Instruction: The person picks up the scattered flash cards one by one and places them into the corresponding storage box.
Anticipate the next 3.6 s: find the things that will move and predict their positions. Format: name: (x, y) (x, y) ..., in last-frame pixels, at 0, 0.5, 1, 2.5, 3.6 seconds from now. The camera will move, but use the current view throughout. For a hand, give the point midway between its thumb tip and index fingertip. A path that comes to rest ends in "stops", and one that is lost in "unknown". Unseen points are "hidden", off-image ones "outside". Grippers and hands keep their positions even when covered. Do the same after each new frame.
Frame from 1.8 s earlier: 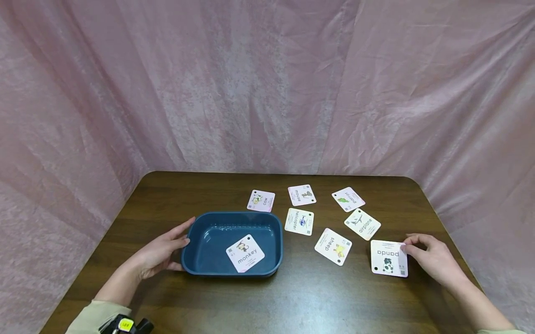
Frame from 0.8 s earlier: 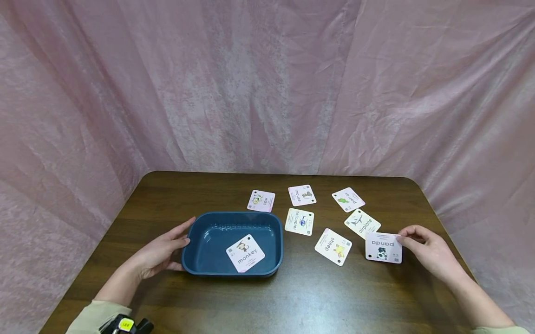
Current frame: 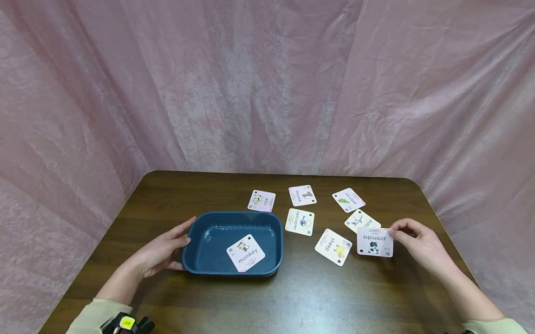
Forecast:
panda flash card: (374, 242) (367, 235) (356, 231) (321, 221) (295, 216)
right hand: (386, 229) (377, 223) (367, 218) (331, 209) (305, 202)

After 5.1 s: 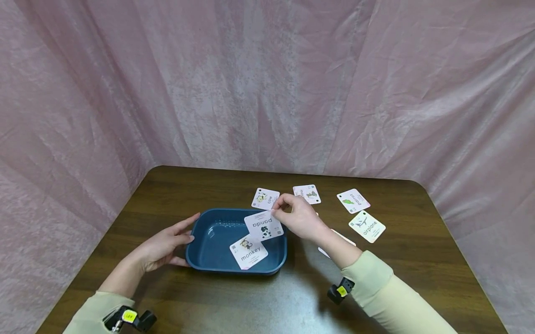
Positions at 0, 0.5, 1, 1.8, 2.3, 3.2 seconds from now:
panda flash card: (264, 225) (257, 240) (260, 251) stops
right hand: (271, 211) (261, 226) (259, 237) (259, 225) (258, 221) (269, 217)

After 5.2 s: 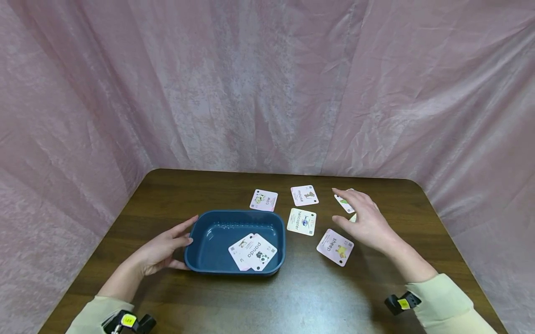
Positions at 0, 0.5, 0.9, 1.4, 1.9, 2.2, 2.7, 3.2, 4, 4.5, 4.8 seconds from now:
airplane flash card: (354, 219) (354, 219) (354, 219) (354, 219) (354, 219) (354, 219) (354, 219) (354, 219) (364, 225) stops
right hand: (331, 203) (345, 202) (355, 202) (362, 201) (367, 201) (366, 203) (364, 209) (360, 215) (357, 219) stops

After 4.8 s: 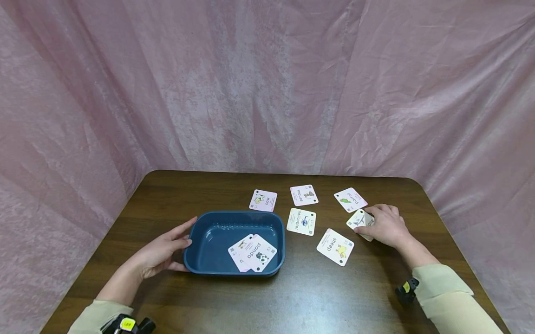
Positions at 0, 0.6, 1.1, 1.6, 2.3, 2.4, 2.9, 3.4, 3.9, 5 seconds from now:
airplane flash card: (362, 223) (362, 223) (365, 224) (369, 227) (380, 230) (381, 230) (384, 230) (383, 226) (373, 220) (352, 214)
right hand: (357, 219) (358, 221) (362, 218) (370, 215) (379, 215) (379, 216) (382, 215) (382, 211) (374, 206) (361, 205)

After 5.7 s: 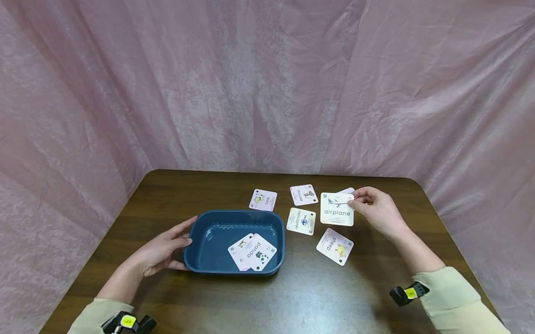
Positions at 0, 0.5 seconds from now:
airplane flash card: (337, 209) (321, 209)
right hand: (348, 200) (331, 200)

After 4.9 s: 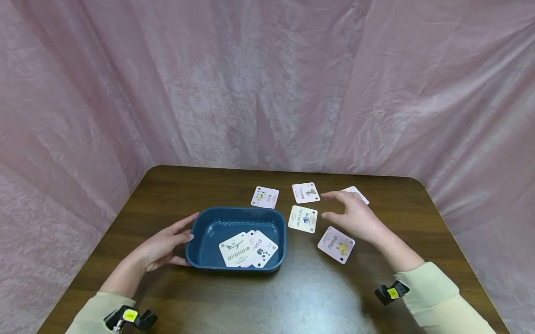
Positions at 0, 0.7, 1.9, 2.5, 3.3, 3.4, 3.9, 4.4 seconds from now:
right hand: (320, 204) (337, 214) (335, 240) stops

